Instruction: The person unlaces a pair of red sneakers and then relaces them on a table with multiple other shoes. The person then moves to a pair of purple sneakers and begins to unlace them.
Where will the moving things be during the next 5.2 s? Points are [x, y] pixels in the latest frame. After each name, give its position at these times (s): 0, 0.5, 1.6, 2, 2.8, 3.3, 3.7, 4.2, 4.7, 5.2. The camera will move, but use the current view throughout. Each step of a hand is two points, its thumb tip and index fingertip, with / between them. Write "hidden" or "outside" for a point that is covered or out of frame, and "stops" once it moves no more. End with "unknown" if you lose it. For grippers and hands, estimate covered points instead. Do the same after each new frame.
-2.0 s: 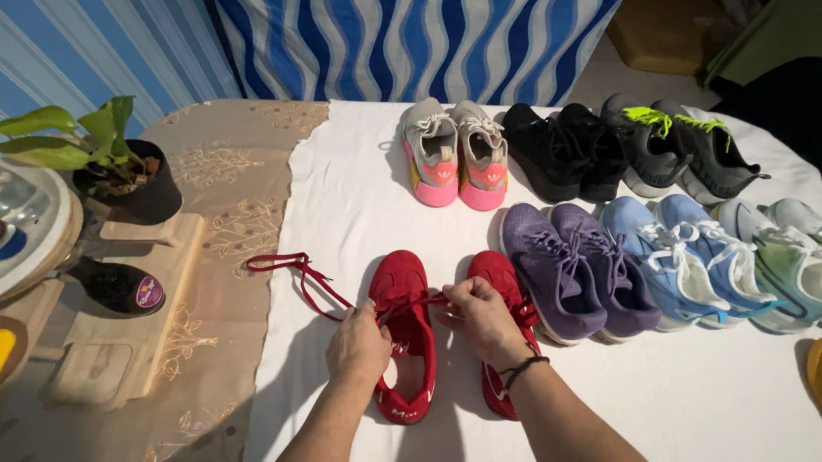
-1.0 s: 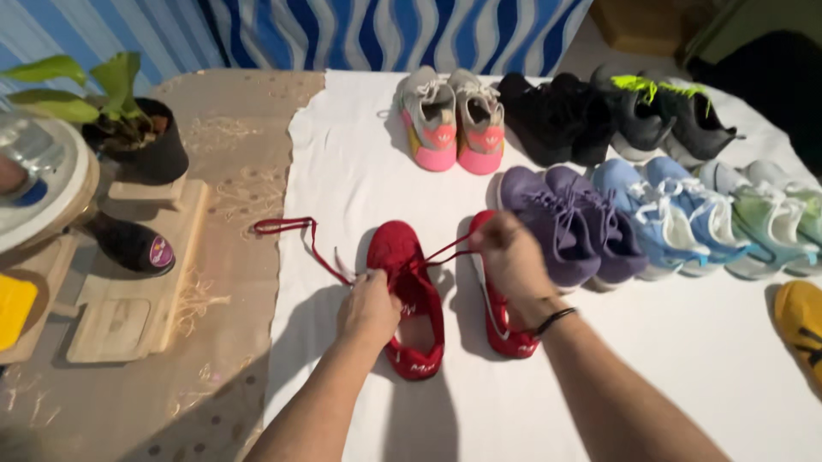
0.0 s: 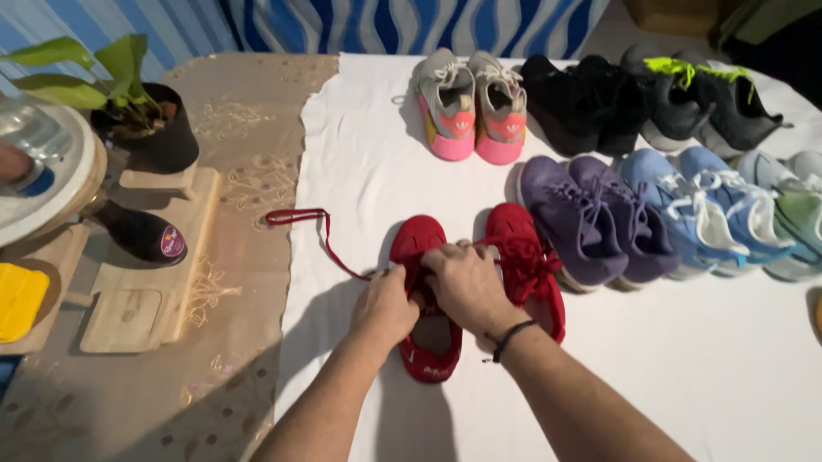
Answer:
red shoelace: [347, 267] [390, 270] [395, 254] [374, 260] [369, 257] [358, 259] [356, 261] [358, 253] [350, 239] [356, 243]
left hand: [416, 295]/[404, 279] [413, 289]/[402, 278] [384, 242]/[377, 247] [429, 266]/[434, 251] [333, 248]/[324, 247] [433, 273]/[434, 256] [425, 262]/[422, 258] [315, 236]/[305, 227] [426, 266]/[431, 263] [340, 232]/[331, 216]
right hand: [432, 275]/[431, 263] [561, 185]/[570, 184] [456, 278]/[460, 274] [451, 275]/[459, 269] [454, 277]/[460, 272] stops

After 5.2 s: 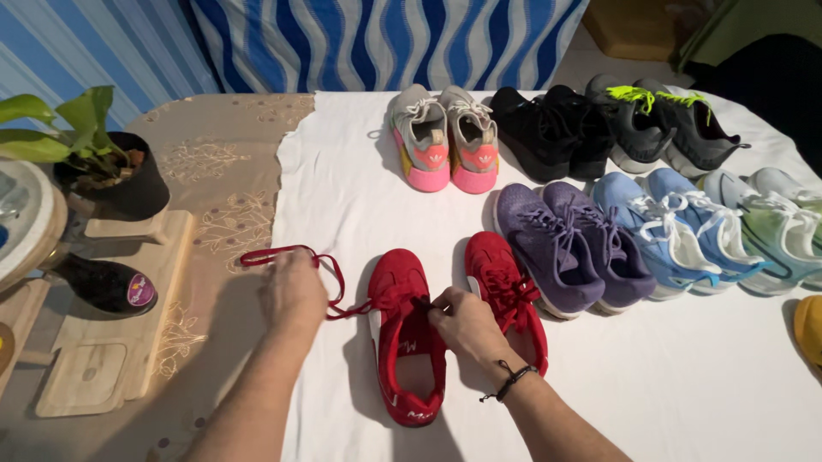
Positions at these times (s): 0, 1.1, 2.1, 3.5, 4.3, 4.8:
red shoelace: [331, 282] [334, 281] [342, 295] [423, 215] [404, 252] [377, 150]
left hand: [314, 273]/[305, 257] [382, 316]/[373, 308] [400, 344]/[408, 337] [446, 264]/[447, 267] [424, 234]/[419, 251] [381, 96]/[396, 118]
right hand: [435, 314]/[438, 309] [460, 274]/[465, 274] [438, 243]/[436, 243] [415, 90]/[407, 91] [400, 326]/[422, 291] [403, 332]/[424, 295]

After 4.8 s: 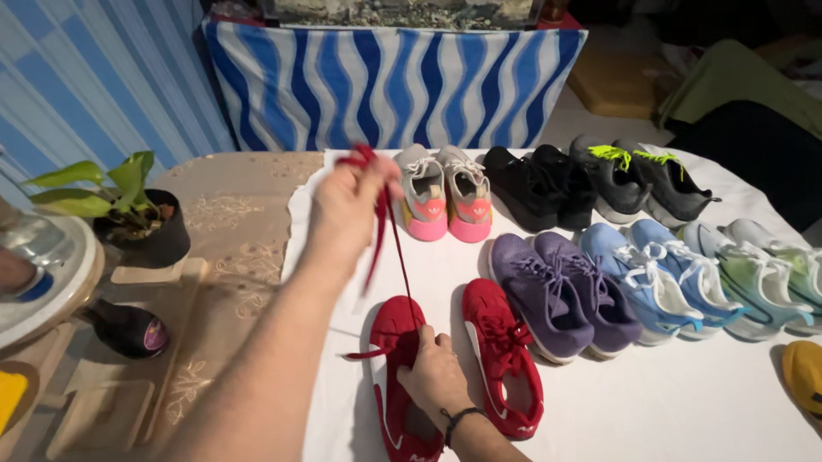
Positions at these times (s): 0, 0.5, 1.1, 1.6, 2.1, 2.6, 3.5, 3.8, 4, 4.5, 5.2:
red sneaker: [403, 381] [406, 382] [408, 380] [405, 377] [402, 375] [388, 329] [307, 303] stops
red sneaker: [501, 358] [501, 358] [501, 358] [501, 358] [501, 358] [501, 358] [501, 358] [496, 347] [500, 353] [483, 338] [418, 324]
red shoelace: [381, 205] [343, 197] [368, 316] [392, 261] [294, 281] [319, 363] [367, 426] [411, 377] [430, 421] [410, 380] [314, 423]
left hand: [386, 161]/[398, 178] [361, 181]/[370, 195] [409, 347]/[403, 337] [400, 266]/[391, 268] [296, 267]/[290, 260] [318, 346]/[321, 349] [387, 401]/[383, 397] [424, 369]/[412, 371] [447, 411]/[436, 409] [410, 373]/[415, 367] [298, 427]/[302, 405]
right hand: [404, 375]/[425, 338] [405, 373]/[424, 336] [394, 378]/[427, 333] [397, 373]/[431, 326] [403, 444]/[410, 419] [385, 400]/[391, 374] [314, 350]/[319, 323] [457, 368]/[477, 347] [487, 438]/[505, 381] [476, 413]/[485, 371] [412, 398]/[422, 360]

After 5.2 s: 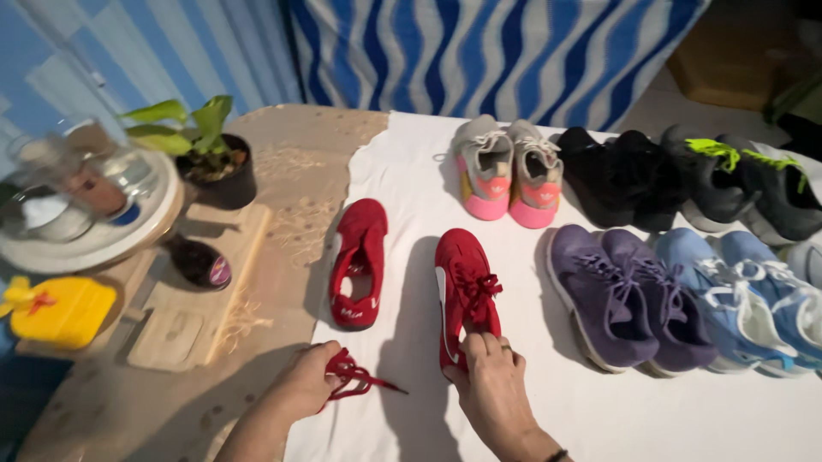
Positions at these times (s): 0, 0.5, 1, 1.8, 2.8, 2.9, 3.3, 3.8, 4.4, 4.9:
red sneaker: [466, 303] [465, 317] [465, 325] [469, 339] [462, 347] [463, 347] [463, 349] [463, 345] [463, 340] [460, 329]
red shoelace: [352, 377] [343, 380] [330, 375] stops
red shoelace: [477, 289] [477, 289] [472, 310] [472, 305] [467, 312] [467, 313] [465, 319] [464, 314] [473, 312] [470, 307]
left hand: [337, 377]/[342, 358] [322, 365]/[329, 344] [458, 344]/[458, 326] [471, 278]/[483, 276] [452, 364]/[456, 322] [455, 360]/[454, 322] [463, 348]/[457, 323] [386, 260]/[369, 236] [453, 328]/[453, 301] [444, 327]/[460, 308]
right hand: [450, 373]/[465, 339] [442, 380]/[456, 354] [448, 391]/[456, 370] [447, 408]/[456, 386] [476, 369]/[483, 326] [472, 363]/[479, 329] [487, 324]/[493, 322] [519, 310]/[535, 285] [493, 338]/[506, 323] [481, 339]/[491, 329]

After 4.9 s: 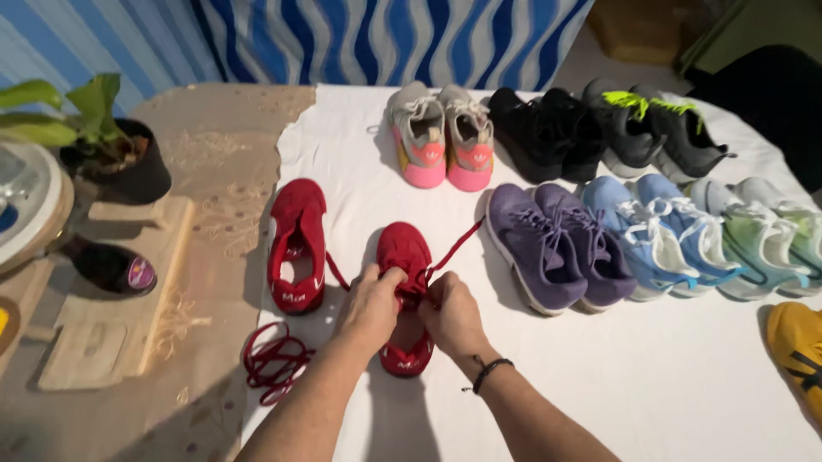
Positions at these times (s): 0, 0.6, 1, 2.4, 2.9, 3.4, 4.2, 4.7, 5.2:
red sneaker: [406, 299] [402, 317] [406, 315] [406, 325] [407, 323] [407, 324] [407, 328] [409, 325] [408, 321]
red shoelace: [416, 278] [410, 289] [412, 290] [414, 296] [386, 295] [395, 306] [398, 301] [415, 302] [400, 297]
left hand: [389, 300]/[404, 279] [393, 316]/[404, 295] [406, 316]/[405, 305] [411, 309]/[414, 306] [339, 277]/[332, 256] [390, 305]/[395, 301] [408, 334]/[388, 322] [398, 324]/[380, 326] [397, 320]/[383, 311]
right hand: [428, 306]/[437, 295] [430, 320]/[437, 309] [426, 320]/[437, 316] [428, 322]/[437, 322] [432, 320]/[440, 325] [429, 319]/[439, 324] [420, 320]/[420, 315] [453, 291]/[460, 286] [422, 303]/[416, 296]

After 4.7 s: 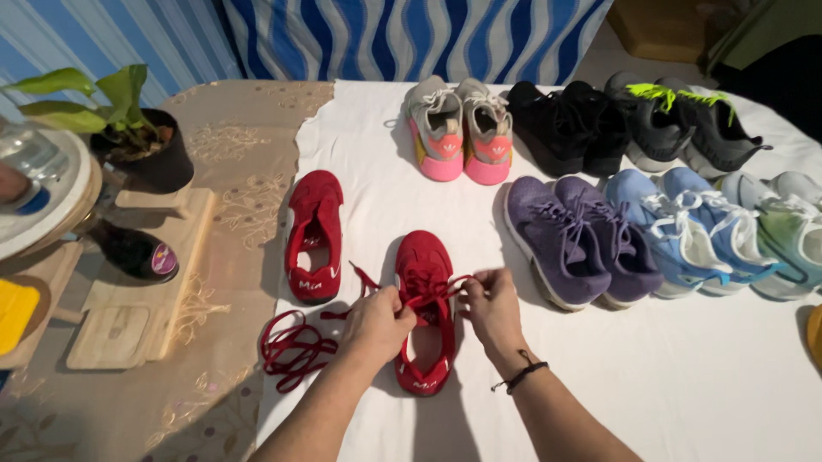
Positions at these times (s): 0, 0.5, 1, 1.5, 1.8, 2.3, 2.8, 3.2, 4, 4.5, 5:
red shoelace: [430, 290] [416, 283] [421, 285] [417, 284] [456, 295] [420, 288] [423, 285] [421, 287] [430, 272] [389, 275] [390, 286]
left hand: [412, 310]/[395, 312] [412, 306]/[398, 297] [408, 303]/[395, 301] [409, 306]/[395, 306] [405, 306]/[392, 308] [401, 307]/[389, 307] [415, 304]/[430, 293] [401, 273]/[403, 272] [427, 293]/[412, 272] [349, 250]/[343, 247] [438, 290]/[441, 287]
right hand: [469, 279]/[477, 275] [437, 290]/[431, 282] [472, 281]/[471, 239] [446, 285]/[442, 280] [541, 248]/[553, 245] [434, 311]/[445, 298] [444, 300]/[452, 298] [453, 298]/[456, 300] [451, 287]/[455, 285] stops

